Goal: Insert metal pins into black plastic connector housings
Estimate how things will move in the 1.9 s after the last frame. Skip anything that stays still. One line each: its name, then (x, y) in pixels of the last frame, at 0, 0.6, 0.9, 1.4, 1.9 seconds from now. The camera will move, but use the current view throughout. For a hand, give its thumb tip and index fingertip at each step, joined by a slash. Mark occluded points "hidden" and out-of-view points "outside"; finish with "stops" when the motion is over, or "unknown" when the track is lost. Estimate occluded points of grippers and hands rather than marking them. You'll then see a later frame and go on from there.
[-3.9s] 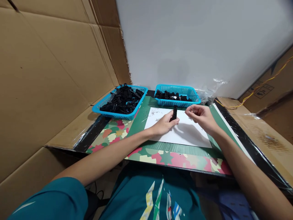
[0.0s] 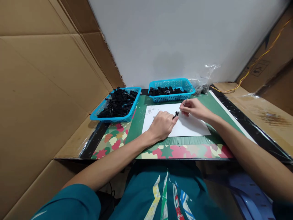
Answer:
black plastic connector housing: (176, 115) (160, 99) (158, 103) (167, 111) (167, 110)
left hand: (178, 117)/(172, 123) (160, 101)/(163, 102) (161, 104)/(164, 98) (171, 115)/(173, 115) (171, 115)/(172, 116)
right hand: (178, 108)/(182, 111) (173, 120)/(174, 120) (172, 119)/(172, 121) (174, 113)/(174, 115) (173, 114)/(174, 116)

